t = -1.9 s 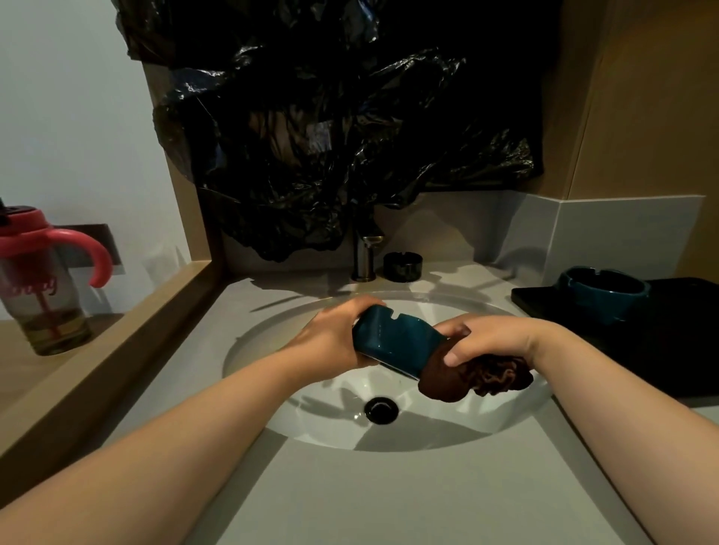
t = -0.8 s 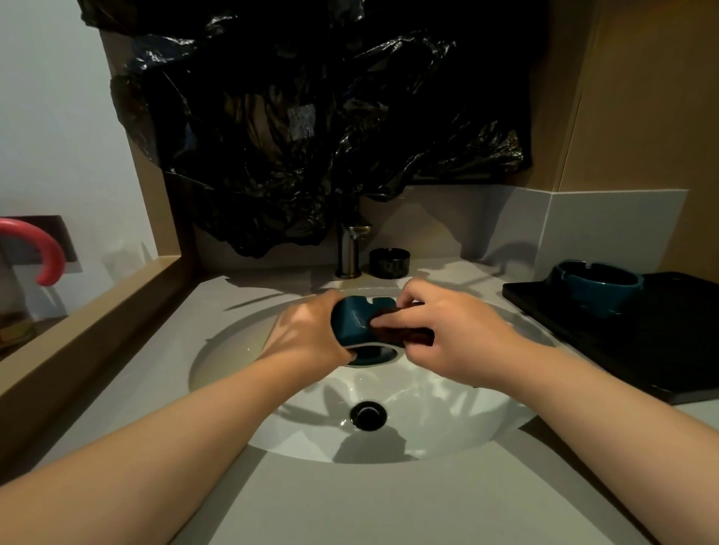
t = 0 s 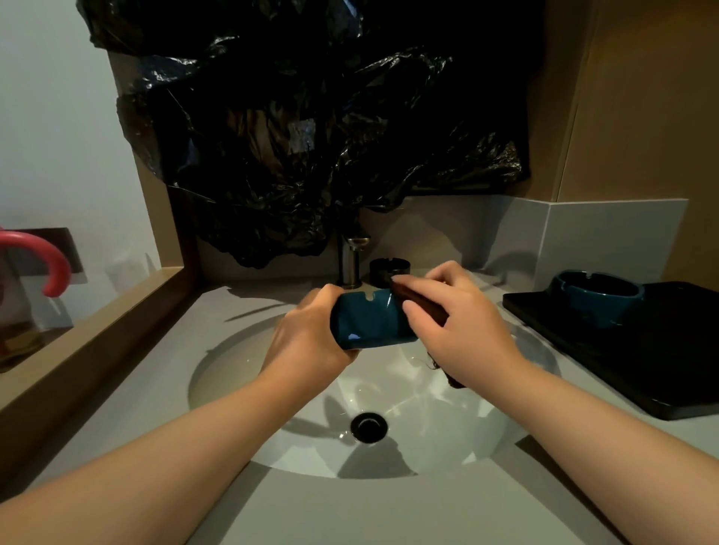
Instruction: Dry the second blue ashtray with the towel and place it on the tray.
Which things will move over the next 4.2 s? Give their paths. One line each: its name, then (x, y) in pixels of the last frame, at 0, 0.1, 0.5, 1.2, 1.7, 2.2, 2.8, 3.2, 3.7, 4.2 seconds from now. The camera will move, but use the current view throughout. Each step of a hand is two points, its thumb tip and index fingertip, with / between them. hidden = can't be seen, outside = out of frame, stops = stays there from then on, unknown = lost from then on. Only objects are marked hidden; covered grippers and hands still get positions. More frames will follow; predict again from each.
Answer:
blue ceramic ashtray: (372, 319) (368, 319) (368, 315) (373, 322) (374, 324) (390, 317) (385, 321) (396, 329) (393, 340) (387, 347)
dark brown towel: (429, 317) (411, 313) (428, 332) (429, 300) (432, 303) (468, 360) (468, 370) (449, 375) (423, 312) (406, 335)
left hand: (363, 338)/(353, 297) (366, 335)/(353, 299) (370, 337)/(353, 298) (376, 338)/(348, 301) (380, 341)/(354, 305) (386, 347)/(367, 300) (380, 353)/(367, 298) (384, 352)/(387, 290) (381, 360)/(382, 305) (387, 361)/(384, 325)
right hand: (405, 295)/(393, 270) (391, 310)/(372, 281) (403, 296)/(384, 272) (413, 300)/(396, 276) (418, 294)/(403, 276) (438, 290)/(420, 287) (405, 350)/(402, 293) (409, 342)/(406, 296) (394, 314)/(389, 294) (383, 335)/(365, 323)

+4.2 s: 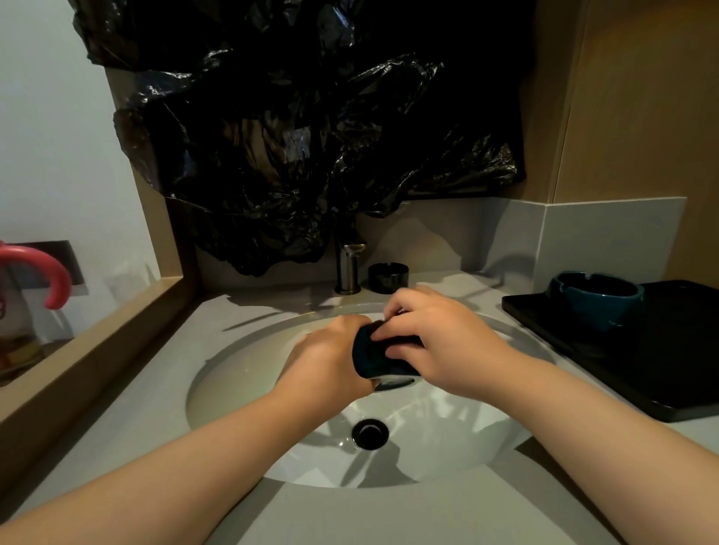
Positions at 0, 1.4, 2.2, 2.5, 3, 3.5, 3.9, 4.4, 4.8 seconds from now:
blue ceramic ashtray: (384, 353) (380, 355) (387, 333) (380, 339) (387, 327) (394, 336) (394, 339) (385, 346) (384, 356)
dark brown towel: (402, 340) (404, 317) (449, 349) (399, 321) (478, 351) (481, 380) (441, 387) (474, 337) (401, 339)
left hand: (384, 367)/(381, 331) (379, 347)/(361, 335) (378, 362)/(371, 308) (387, 360)/(378, 306) (388, 355)/(368, 307) (390, 360)/(373, 310) (387, 365)/(381, 302) (377, 368)/(375, 316) (379, 371)/(374, 331)
right hand: (379, 341)/(361, 329) (391, 320)/(379, 306) (421, 286)/(404, 280) (379, 310)/(368, 297) (438, 293)/(432, 305) (415, 349)/(404, 299) (411, 352)/(399, 307) (426, 284)/(428, 284) (378, 344)/(364, 322)

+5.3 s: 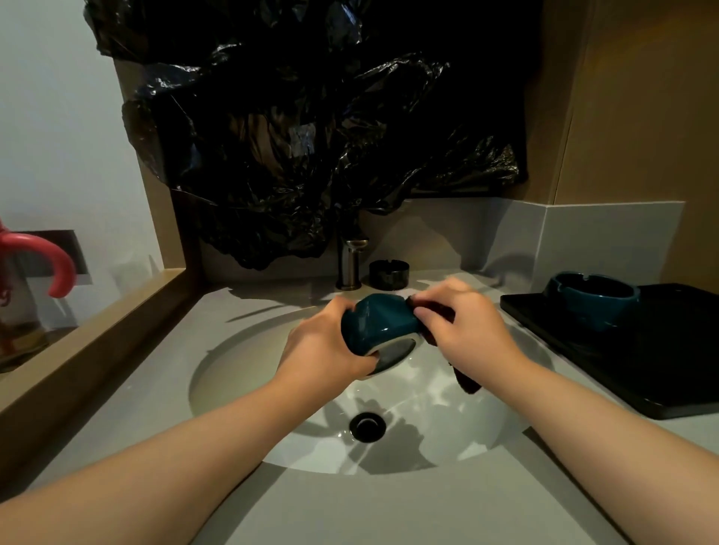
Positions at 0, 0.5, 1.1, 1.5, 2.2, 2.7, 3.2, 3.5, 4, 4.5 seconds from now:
blue ceramic ashtray: (381, 331) (381, 357) (385, 353) (388, 337) (384, 328) (383, 327) (388, 314) (385, 308) (380, 346) (399, 380)
dark brown towel: (447, 337) (401, 323) (392, 316) (452, 332) (435, 337) (437, 340) (442, 343) (448, 372) (467, 348) (413, 327)
left hand: (379, 351)/(365, 306) (387, 362)/(373, 329) (383, 345)/(373, 325) (387, 356)/(377, 305) (385, 354)/(374, 301) (382, 353)/(373, 302) (383, 344)/(366, 298) (382, 331)/(361, 294) (371, 339)/(363, 349) (389, 368)/(385, 369)
right hand: (415, 299)/(407, 289) (395, 332)/(374, 323) (395, 317)/(375, 310) (437, 267)/(417, 256) (410, 286)/(394, 278) (414, 285)/(395, 277) (437, 272)/(418, 264) (431, 311)/(409, 320) (437, 304)/(442, 306) (425, 324)/(382, 323)

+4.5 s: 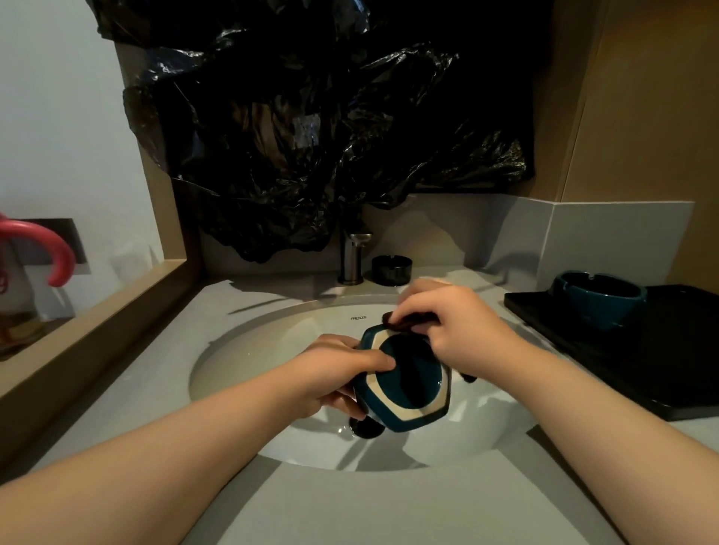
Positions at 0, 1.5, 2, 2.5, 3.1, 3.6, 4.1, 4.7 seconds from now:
blue ceramic ashtray: (402, 376) (392, 348) (393, 364) (377, 335) (370, 325) (375, 332) (390, 344) (381, 327)
dark brown towel: (418, 323) (430, 316) (403, 337) (428, 334) (396, 339) (404, 333) (429, 307) (471, 345)
left hand: (392, 364)/(387, 365) (382, 337)/(376, 343) (384, 356)/(380, 356) (371, 330)/(362, 326) (363, 316)/(358, 322) (369, 320)/(362, 327) (381, 332)/(376, 334) (366, 317)/(365, 330)
right hand: (430, 320)/(386, 319) (412, 317)/(392, 298) (395, 335)/(369, 329) (421, 330)/(394, 328) (389, 338)/(372, 326) (389, 334)/(378, 318) (427, 305)/(411, 291) (434, 308)/(412, 302)

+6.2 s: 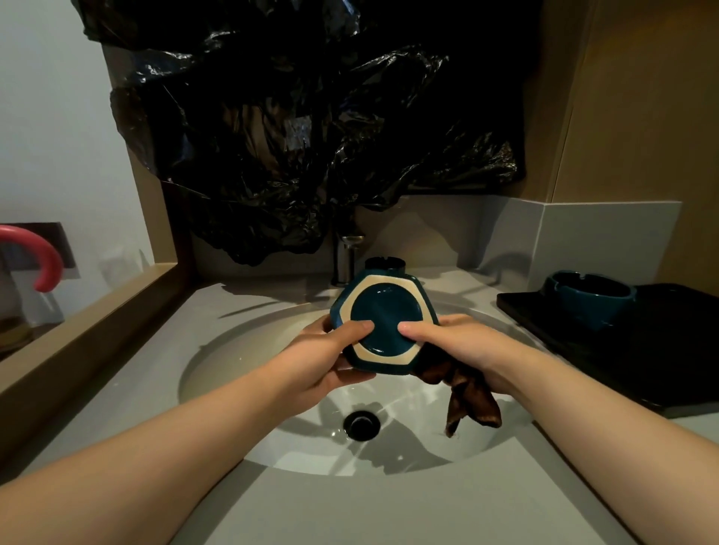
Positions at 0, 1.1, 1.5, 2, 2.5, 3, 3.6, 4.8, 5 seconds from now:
blue ceramic ashtray: (384, 321) (393, 360) (384, 335) (352, 317) (368, 328) (370, 299) (394, 321) (387, 335) (372, 339)
dark brown towel: (463, 389) (459, 341) (466, 340) (388, 353) (406, 345) (465, 374) (473, 380) (463, 396) (467, 333)
left hand: (372, 325)/(371, 316) (381, 365)/(379, 349) (370, 338)/(369, 334) (346, 318)/(344, 325) (364, 329)/(359, 329) (363, 326)/(347, 282) (372, 336)/(382, 284) (357, 316)/(368, 325) (355, 317)/(354, 331)
right hand: (393, 328)/(398, 348) (415, 283)/(416, 275) (432, 294)/(415, 293) (375, 348)/(359, 343) (385, 333)/(372, 331) (428, 309)/(431, 343) (423, 283)/(416, 348) (440, 388)/(406, 358) (453, 321)/(449, 288)

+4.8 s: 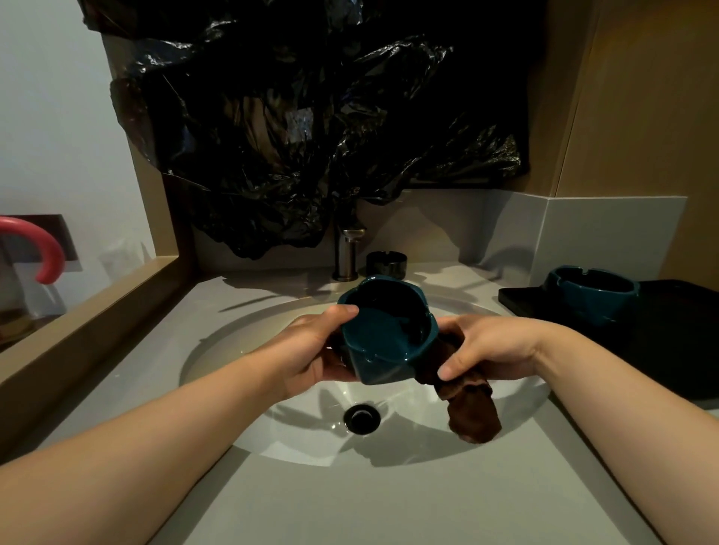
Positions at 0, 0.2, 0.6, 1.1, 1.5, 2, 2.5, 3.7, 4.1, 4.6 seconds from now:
blue ceramic ashtray: (388, 329) (373, 333) (386, 362) (376, 354) (377, 349) (375, 333) (379, 342) (380, 333) (380, 330) (384, 338)
dark brown towel: (463, 390) (468, 327) (398, 339) (443, 390) (438, 390) (416, 388) (410, 363) (403, 360) (417, 356) (426, 371)
left hand: (358, 309)/(369, 319) (355, 311)/(354, 325) (366, 324)/(363, 342) (366, 328)/(359, 346) (371, 327)/(360, 342) (368, 312)/(362, 325) (376, 316)/(370, 335) (368, 299)/(377, 316) (371, 302)/(378, 318) (373, 307)/(375, 328)
right hand: (441, 382)/(406, 352) (454, 315)/(450, 283) (403, 335)/(369, 328) (405, 356)/(382, 353) (406, 354)/(396, 352) (380, 350)/(355, 341) (387, 314)/(382, 306) (390, 329)/(362, 304) (404, 313)/(388, 302) (408, 352)/(375, 366)

